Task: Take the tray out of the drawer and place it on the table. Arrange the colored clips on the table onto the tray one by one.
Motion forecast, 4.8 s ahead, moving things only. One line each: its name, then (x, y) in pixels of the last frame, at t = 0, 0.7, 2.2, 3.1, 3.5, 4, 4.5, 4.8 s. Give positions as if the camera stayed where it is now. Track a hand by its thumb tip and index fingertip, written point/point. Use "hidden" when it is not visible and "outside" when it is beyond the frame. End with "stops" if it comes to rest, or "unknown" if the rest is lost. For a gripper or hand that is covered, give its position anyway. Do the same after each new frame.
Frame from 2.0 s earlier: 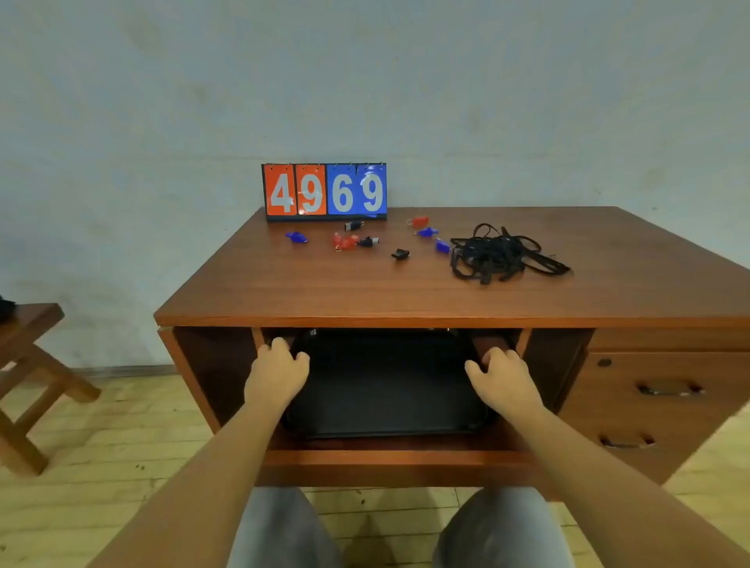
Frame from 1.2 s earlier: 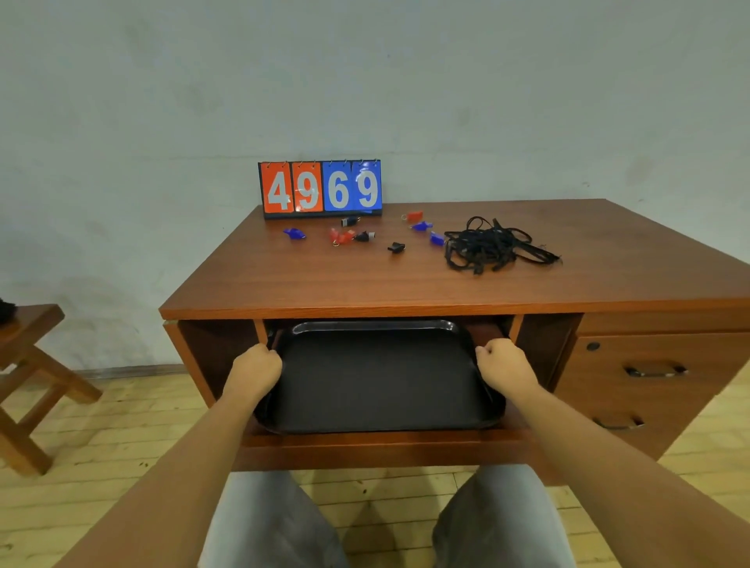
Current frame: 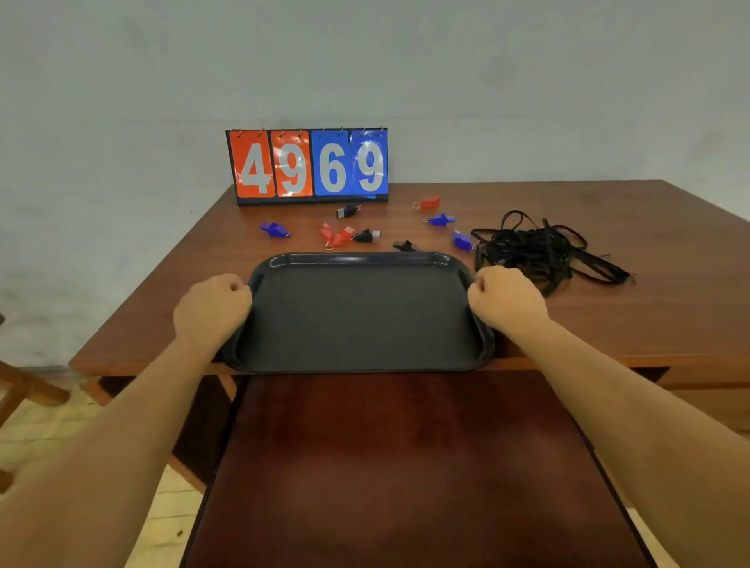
all-black whistle: (404, 246) hidden (301, 256) (299, 265) stops
black whistle with gray tip: (367, 237) (367, 237) (367, 237) (367, 233) (343, 228) (339, 243) (320, 257) (320, 255)
blue whistle: (275, 230) (275, 230) (275, 230) (271, 223) (246, 226) (238, 258) (247, 259) (250, 256)
left hand: (237, 287)/(240, 304) (243, 283)/(242, 302) (261, 270)/(260, 279) (276, 227)/(272, 213) (257, 233)/(260, 227) (235, 255)/(250, 245) (244, 254)/(255, 245) (246, 248)/(256, 243)
right hand: (479, 284)/(482, 299) (396, 239)/(409, 238) (290, 258)/(306, 267) (369, 236)/(374, 230) (341, 227)/(347, 218) (337, 242)/(332, 241) (319, 258)/(334, 265) (320, 258)/(331, 260)

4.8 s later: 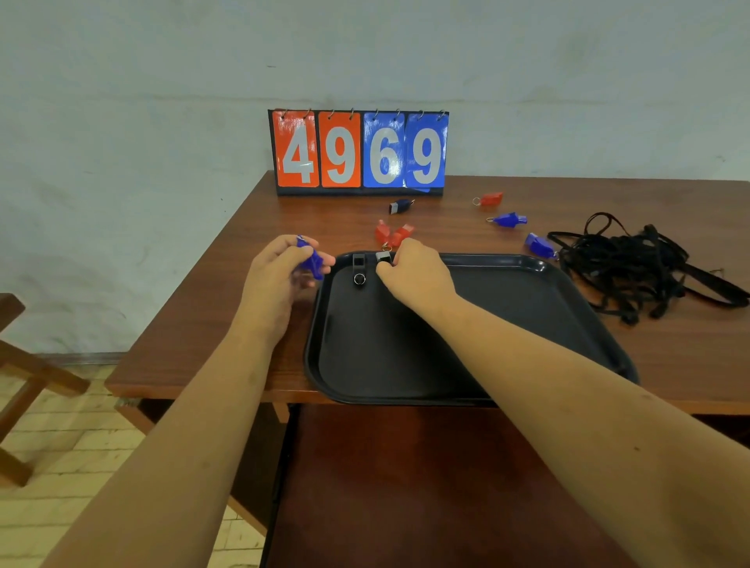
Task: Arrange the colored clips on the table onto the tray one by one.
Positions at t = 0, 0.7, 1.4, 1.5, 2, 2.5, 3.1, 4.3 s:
blue whistle: (311, 260) (355, 253) (424, 214) (443, 218) (425, 269) (408, 264) stops
red whistle: (401, 235) (401, 235) (401, 235) (401, 235) (401, 235) (401, 235) (401, 235) (452, 243)
red whistle: (382, 233) (382, 233) (382, 233) (382, 233) (382, 233) (382, 233) (371, 232) (324, 231)
left hand: (306, 250)/(319, 245) (348, 253)/(359, 246) (369, 236)/(387, 240) (359, 233)/(377, 237) (368, 233)/(379, 219) (369, 238)/(385, 214) (366, 241)/(383, 233) (320, 224)/(334, 225)
right hand: (385, 263)/(397, 265) (360, 252)/(358, 248) (422, 217)/(419, 213) (443, 216)/(439, 216) (415, 270)/(433, 282) (408, 270)/(419, 278) (432, 230)/(431, 238) (449, 251)/(454, 238)

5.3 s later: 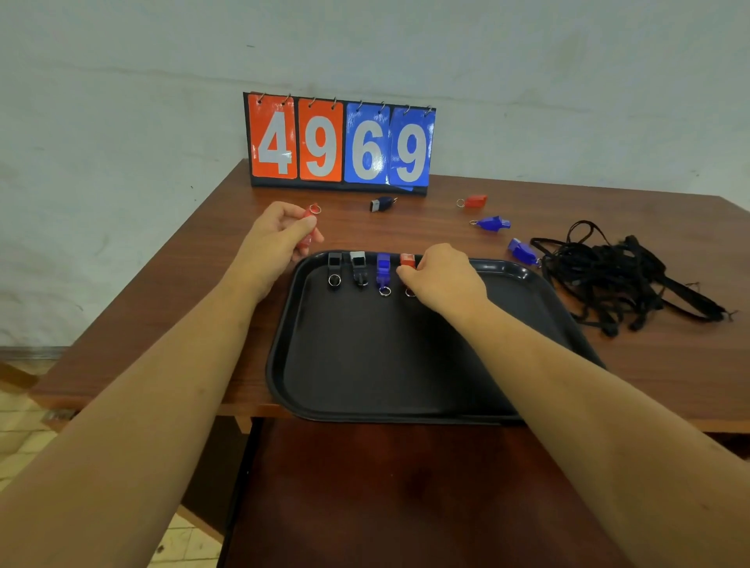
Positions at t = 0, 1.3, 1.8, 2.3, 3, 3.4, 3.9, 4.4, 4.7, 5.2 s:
red whistle: (309, 225) (451, 274) (446, 274) (439, 270) (430, 266) (432, 274) stops
black whistle with gray tip: (382, 204) (382, 204) (389, 200) (393, 181) (376, 233) (414, 236) (452, 250) (464, 280) (453, 275) (452, 268)
left hand: (310, 216)/(314, 216) (371, 217)/(364, 195) (380, 214)/(387, 206) (386, 185)/(393, 180) (378, 225)/(386, 225) (411, 232)/(414, 225) (440, 263)/(441, 264) (323, 283)/(326, 275) (282, 277)/(290, 260) (282, 278)/(292, 264)
right hand: (402, 266)/(417, 281) (445, 281)/(458, 272) (437, 274)/(439, 262) (435, 272)/(447, 273) (422, 273)/(436, 283) (428, 231)/(420, 235) (455, 245)/(444, 248) (460, 272)/(471, 277) (453, 275)/(463, 284) (448, 266)/(461, 277)

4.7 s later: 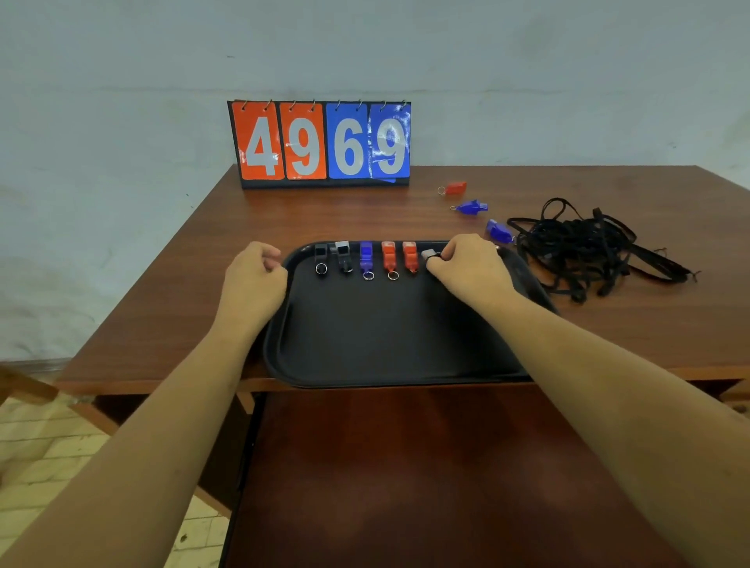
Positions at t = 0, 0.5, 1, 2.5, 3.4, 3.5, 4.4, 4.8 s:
blue whistle: (499, 232) (499, 232) (494, 229) (446, 254) (466, 249) (461, 250) (458, 261) (458, 261)
left hand: (272, 268)/(279, 252) (272, 269)/(281, 257) (279, 267)/(288, 255) (433, 261)/(437, 250) (430, 332)/(433, 315) (430, 332)/(433, 315) (435, 191)/(433, 192) (453, 188)/(470, 168)
right hand: (431, 256)/(441, 264) (427, 249)/(440, 258) (499, 228)/(509, 224) (453, 263)/(453, 252) (463, 258)/(477, 262) (457, 258)/(472, 265) (505, 203)/(505, 193) (468, 206)/(464, 191)

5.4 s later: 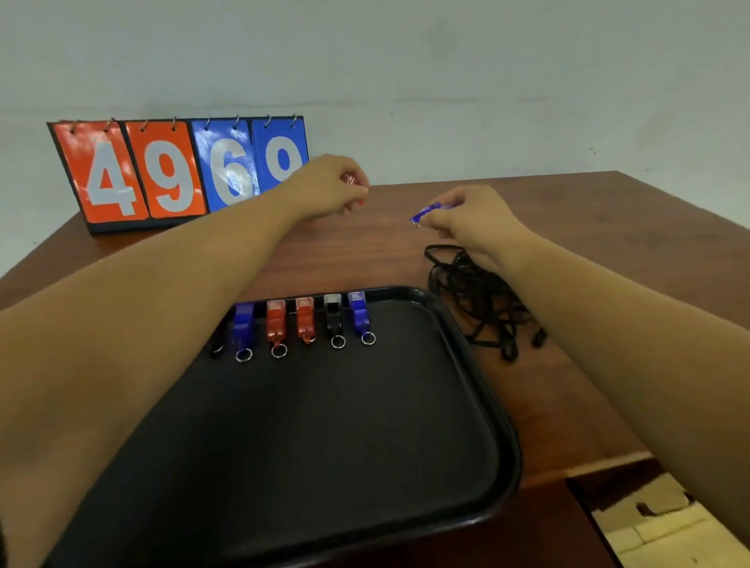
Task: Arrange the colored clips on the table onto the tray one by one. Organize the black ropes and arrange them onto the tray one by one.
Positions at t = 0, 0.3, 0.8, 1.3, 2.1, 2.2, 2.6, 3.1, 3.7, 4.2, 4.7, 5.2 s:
blue whistle: (428, 213) (449, 240) (438, 318) (395, 301) hidden hidden hidden (389, 309) stops
red whistle: (350, 185) (334, 205) (300, 341) (294, 391) (285, 361) (294, 370) (337, 348) (415, 316) stops
black lanyard rope: hidden hidden hidden hidden hidden hidden hidden hidden hidden hidden (553, 305) (608, 285)
left hand: (362, 190)/(367, 191) (333, 215)/(330, 203) (309, 350)/(339, 334) (301, 407)/(304, 384) (277, 354)/(297, 349) (284, 355)/(311, 357) (321, 358)/(343, 367) (343, 461)/(353, 424) (347, 445)/(357, 412) (502, 340)/(500, 328) (543, 305)/(521, 322) (664, 235)/(667, 269)
right hand: (421, 223)/(428, 214) (439, 243)/(442, 228) (435, 328)/(430, 306) (395, 312)/(405, 307) (325, 335)/(327, 321) (316, 372)/(317, 344) (350, 336)/(344, 331) (416, 307)/(423, 309) (430, 284)/(440, 288) (511, 342)/(503, 326) (571, 312)/(567, 313) (560, 321)/(551, 252)

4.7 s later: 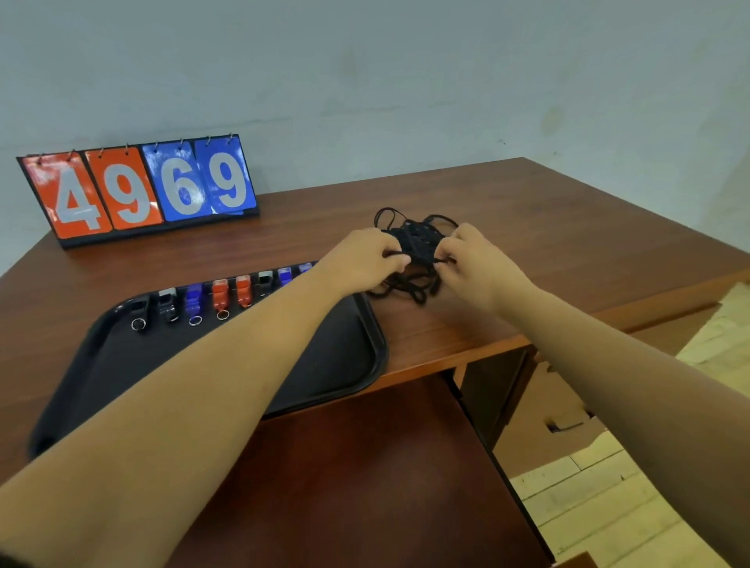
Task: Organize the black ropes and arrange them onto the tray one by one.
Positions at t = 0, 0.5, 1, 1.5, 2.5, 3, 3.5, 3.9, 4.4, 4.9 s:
black lanyard rope: (420, 258) (413, 230) (403, 205) (337, 239) (262, 364) (249, 366) (226, 340) (230, 319) (242, 321) (243, 321)
left hand: (408, 257)/(398, 272) (424, 193)/(433, 214) (423, 256)/(403, 242) (346, 220)/(362, 251) (102, 262)/(129, 283) (152, 298)/(171, 306) (85, 341)/(94, 349) (70, 348)/(89, 341) (96, 348)/(104, 348) (83, 331)/(86, 324)
right hand: (434, 261)/(435, 263) (395, 258)/(390, 215) (399, 185)/(369, 202) (363, 201)/(333, 237) (302, 314)/(316, 342) (171, 342)/(171, 364) (305, 322)/(310, 343) (350, 283)/(348, 291) (373, 287)/(369, 286) (370, 279)/(365, 274)

